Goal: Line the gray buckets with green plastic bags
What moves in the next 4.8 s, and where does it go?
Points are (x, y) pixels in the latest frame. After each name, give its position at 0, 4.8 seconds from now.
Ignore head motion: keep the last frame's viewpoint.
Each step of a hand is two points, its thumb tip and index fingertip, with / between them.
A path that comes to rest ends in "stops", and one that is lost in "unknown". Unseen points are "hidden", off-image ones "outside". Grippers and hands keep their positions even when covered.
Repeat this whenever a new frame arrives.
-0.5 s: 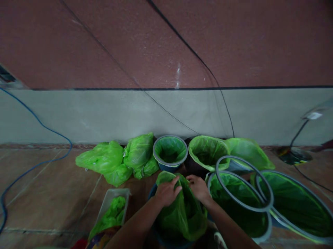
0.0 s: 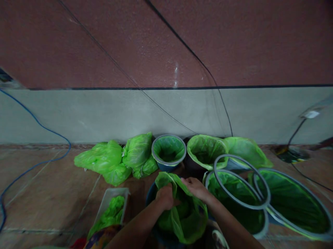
green plastic drawstring bag: (182, 211) (172, 201)
left hand: (179, 204)/(172, 191) (155, 185)/(161, 178)
right hand: (182, 180)/(185, 186) (215, 191)/(209, 193)

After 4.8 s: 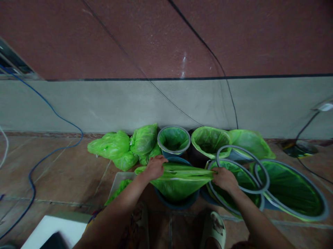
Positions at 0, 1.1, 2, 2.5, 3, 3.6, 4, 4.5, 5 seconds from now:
green plastic drawstring bag: (176, 182) (180, 180) (176, 179) (174, 181) (170, 177) (174, 181) (175, 183) (173, 188) (174, 184)
left hand: (161, 168)/(166, 163) (170, 172)/(172, 173) (173, 167)/(172, 171) (172, 164)/(171, 167) (173, 143)/(177, 150) (185, 149)/(188, 154) (187, 162)/(189, 166) (192, 183)/(192, 188) (186, 167)/(185, 174)
right hand: (216, 175)/(210, 177) (214, 174)/(208, 174) (182, 187)/(178, 185) (179, 183)/(177, 185) (199, 154)/(197, 155) (193, 155)/(190, 158) (206, 149)/(203, 148) (201, 149)/(198, 146) (186, 174)/(186, 176)

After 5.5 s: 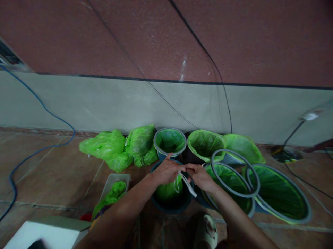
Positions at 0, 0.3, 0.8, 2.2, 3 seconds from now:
left hand: (178, 173)/(184, 176) (183, 168)/(186, 171) (180, 165)/(182, 169) (186, 169)/(184, 172) (180, 169)/(182, 169)
right hand: (185, 171)/(182, 173) (182, 170)/(180, 169) (187, 166)/(184, 168) (186, 164)/(183, 163) (181, 171)/(183, 175)

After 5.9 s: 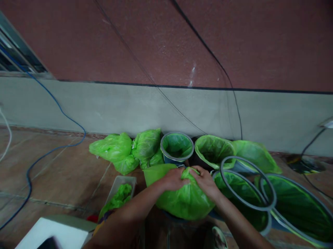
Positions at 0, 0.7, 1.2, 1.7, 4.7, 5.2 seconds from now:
green plastic drawstring bag: (182, 197) (181, 195) (182, 191) (183, 195) (129, 143) (129, 143)
green plastic drawstring bag: (118, 199) (118, 199) (118, 199) (118, 199) hidden (176, 187)
right hand: (189, 170)/(189, 170) (187, 178)/(185, 180) (185, 182)/(183, 167) (186, 178)/(185, 183) unknown

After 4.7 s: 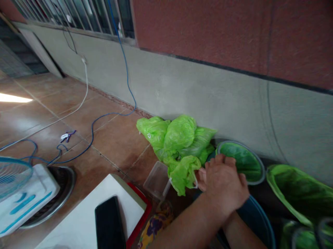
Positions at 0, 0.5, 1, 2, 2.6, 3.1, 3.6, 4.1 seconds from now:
green plastic drawstring bag: hidden (300, 244) (303, 233) hidden hidden outside outside hidden
left hand: (244, 176)/(235, 161) (281, 210)/(278, 211) (242, 187)/(242, 187) outside outside (305, 209)/(298, 196) outside (306, 223)/(305, 211)

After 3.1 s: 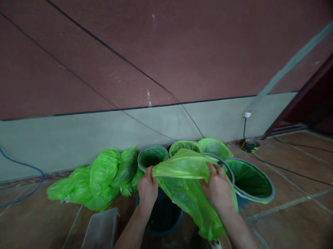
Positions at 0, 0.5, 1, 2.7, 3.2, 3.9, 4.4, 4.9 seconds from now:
green plastic drawstring bag: (190, 187) (219, 195) (212, 189) (192, 176) (160, 177) (153, 188) (154, 196) (166, 177)
left hand: (151, 174)/(153, 168) (169, 183)/(170, 175) (159, 180)/(160, 173) (133, 174)/(133, 171) (108, 176)/(107, 172) (115, 182)/(127, 177) (131, 180)/(127, 174) (154, 194)/(159, 174)
right hand: (204, 175)/(206, 163) (179, 180)/(170, 171) (229, 168)/(223, 152) (249, 171)/(253, 169) (204, 193)/(205, 197) (182, 213)/(180, 216) (171, 203)/(170, 195) (161, 185)/(167, 170)

